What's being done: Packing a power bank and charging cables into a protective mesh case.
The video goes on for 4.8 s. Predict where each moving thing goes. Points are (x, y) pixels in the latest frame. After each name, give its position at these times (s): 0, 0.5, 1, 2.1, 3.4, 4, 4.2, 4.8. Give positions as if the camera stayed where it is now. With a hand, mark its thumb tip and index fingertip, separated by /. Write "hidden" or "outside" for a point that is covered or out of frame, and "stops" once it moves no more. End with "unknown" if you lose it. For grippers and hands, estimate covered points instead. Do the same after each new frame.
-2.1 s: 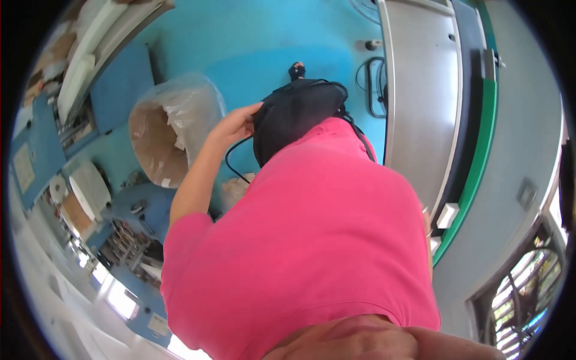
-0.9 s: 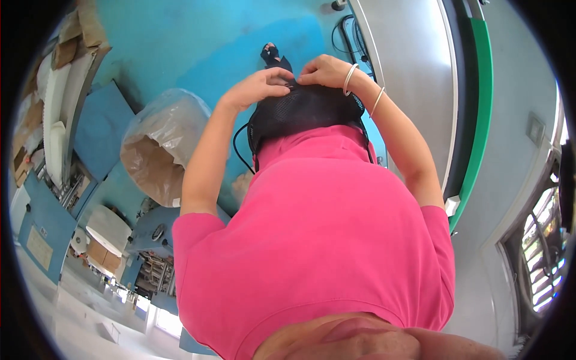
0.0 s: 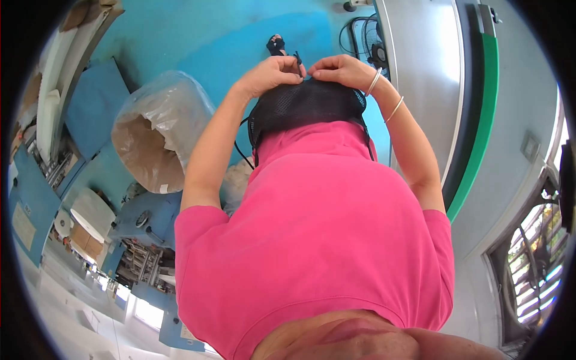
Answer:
black mesh zip pouch: (306, 104) (306, 101) (311, 100) (314, 101) (314, 76) (397, 110) (411, 113) (416, 102)
left hand: (302, 79)/(303, 77) (323, 80)/(314, 78) (309, 77)/(303, 72) (279, 78)/(278, 73) (316, 56)/(312, 53) (410, 93)/(411, 89) (423, 98)/(426, 93) (429, 88)/(430, 87)
right hand: (315, 74)/(312, 72) (331, 79)/(327, 76) (326, 76)/(324, 73) (330, 75)/(332, 73) (342, 53)/(343, 54) (425, 118)/(428, 122) (436, 125)/(435, 131) (426, 125)/(416, 129)

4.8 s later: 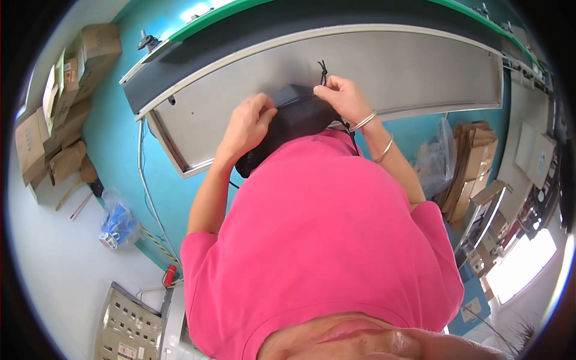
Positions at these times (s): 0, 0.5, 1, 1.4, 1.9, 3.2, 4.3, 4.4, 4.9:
black mesh zip pouch: (292, 119) (300, 124) (298, 119) (290, 122) (278, 140) (287, 135) (286, 138) (285, 139) (290, 142)
black electronic box with yellow-green sticker: hidden hidden hidden hidden (282, 122) (301, 121) (297, 122) (297, 123) (297, 131)
left hand: (272, 112)/(271, 108) (296, 103)/(292, 101) (286, 109)/(281, 109) (282, 151)/(282, 143) (248, 129)/(238, 120) (281, 121)/(268, 107) (277, 122)/(267, 107) (274, 124)/(265, 111) (275, 124)/(270, 113)
right hand: (317, 89)/(325, 95) (306, 88)/(316, 90) (336, 106)/(341, 112) (310, 98)/(308, 82) (281, 91)/(276, 92) (295, 109)/(293, 99) (293, 98)/(282, 98) (294, 99)/(288, 98) (288, 95)/(289, 85)

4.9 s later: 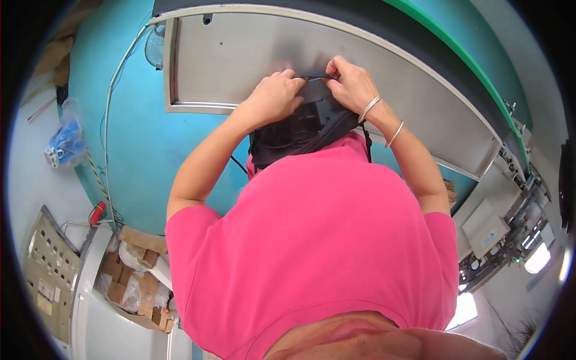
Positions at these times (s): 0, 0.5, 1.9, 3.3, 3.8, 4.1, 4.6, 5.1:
black mesh zip pouch: (304, 122) (302, 119) (308, 114) (318, 122) (310, 118) (309, 116) stops
black electronic box with yellow-green sticker: (317, 115) (323, 115) hidden hidden (329, 122) (326, 120) (329, 115) (333, 121)
left hand: (300, 98)/(299, 86) (279, 73)/(274, 86) (288, 72)/(306, 81) (298, 122)/(312, 92) (288, 68)/(301, 82) (284, 62)/(293, 81) (286, 60)/(296, 77) (287, 57)/(297, 79)
right hand: (327, 78)/(333, 71) (338, 86)/(341, 80) (345, 116)/(360, 117) (362, 135)/(373, 130) (338, 79)/(336, 64) (318, 67)/(316, 52) (334, 64)/(321, 50) (351, 69)/(338, 56)

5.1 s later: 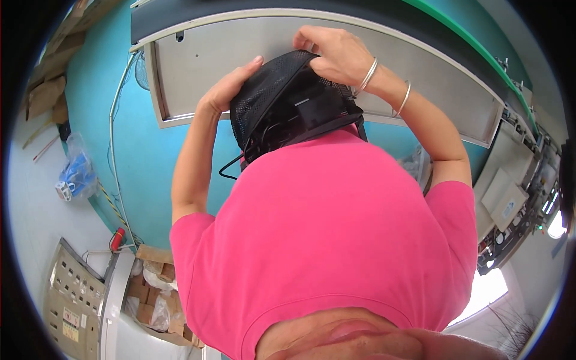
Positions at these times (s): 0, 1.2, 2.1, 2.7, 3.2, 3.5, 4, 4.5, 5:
left hand: (257, 56)/(273, 75) (279, 98)/(281, 82) (283, 119)/(282, 75) (282, 120)/(283, 76) (275, 88)/(275, 76) (277, 80)/(278, 64) (264, 75)/(277, 51) (269, 84)/(267, 83) (261, 75)/(259, 74)
right hand: (318, 52)/(303, 43) (333, 97)/(337, 84) (341, 106)/(343, 107) (340, 105)/(340, 106) (336, 89)/(337, 80) (308, 59)/(302, 52) (294, 82)/(289, 73) (298, 84)/(285, 68) (288, 83)/(281, 73)

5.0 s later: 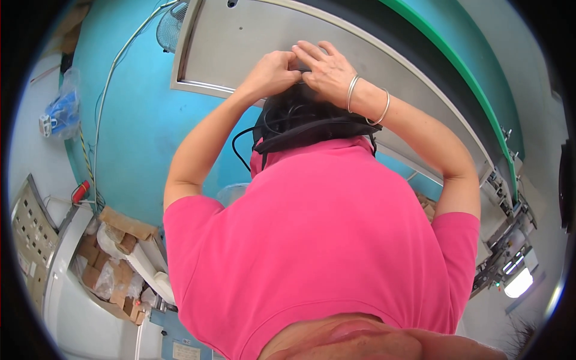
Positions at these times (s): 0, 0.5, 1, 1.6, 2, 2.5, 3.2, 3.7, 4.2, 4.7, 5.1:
black mesh zip pouch: (308, 117) (310, 120) (310, 122) (310, 129) (313, 137) (307, 140) (311, 121) (278, 138) (302, 95) (327, 85) (317, 84)
dark gray power bank: hidden hidden hidden (310, 100) (317, 104) (319, 104) (342, 72) (323, 114) (332, 124) (328, 123) (330, 120)
left hand: (295, 72)/(292, 70) (294, 83)/(284, 84) (287, 93)/(282, 88) (289, 108)/(296, 80) (284, 100)/(294, 83) (296, 86)/(299, 86) (312, 82)/(315, 71) (317, 64)/(332, 85) (328, 97)/(333, 94) (318, 96)/(326, 95) (320, 90)/(328, 90)
right hand: (317, 90)/(314, 77) (321, 101)/(307, 80) (326, 102)/(316, 86) (334, 101)/(331, 95) (342, 110)/(332, 97) (344, 110)/(326, 88) (357, 93)/(364, 60) (337, 121)/(331, 122) (344, 128)/(360, 127) (339, 125)/(365, 121) (345, 124)/(358, 119)

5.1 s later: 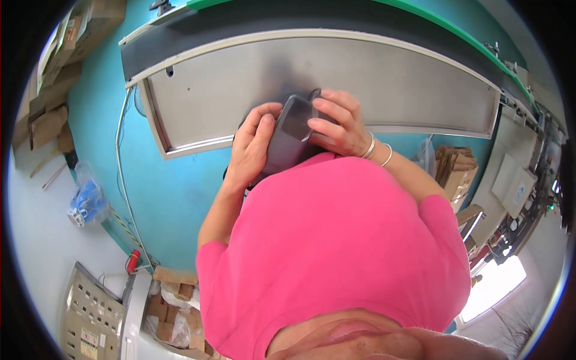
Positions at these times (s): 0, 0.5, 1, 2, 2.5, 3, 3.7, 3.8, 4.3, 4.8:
black mesh zip pouch: (265, 108) (256, 177) (254, 176) (289, 135) (289, 134) (287, 142) (299, 133) (303, 131) (304, 129) (291, 142)
dark gray power bank: (290, 134) (287, 132) (286, 132) (287, 70) (271, 84) (265, 112) (303, 71) (302, 73) (306, 58) (313, 41)
black electronic box with yellow-green sticker: hidden hidden hidden hidden hidden hidden hidden hidden (297, 120) (261, 106)
left hand: (267, 113)/(279, 106) (269, 106)/(284, 107) (268, 105)/(285, 106) (261, 115)/(258, 103) (258, 99)/(256, 91) (262, 97)/(265, 97) (290, 118)/(278, 114) (297, 120)/(282, 113) (285, 137)/(280, 118) (250, 130)/(239, 102)
right hand: (309, 129)/(310, 123) (317, 129)/(311, 127) (312, 126)/(293, 125) (303, 90)/(308, 58) (290, 103)/(287, 66) (283, 125)/(270, 95) (315, 90)/(322, 62) (315, 93)/(321, 64) (318, 83)/(325, 52) (322, 62)/(336, 26)

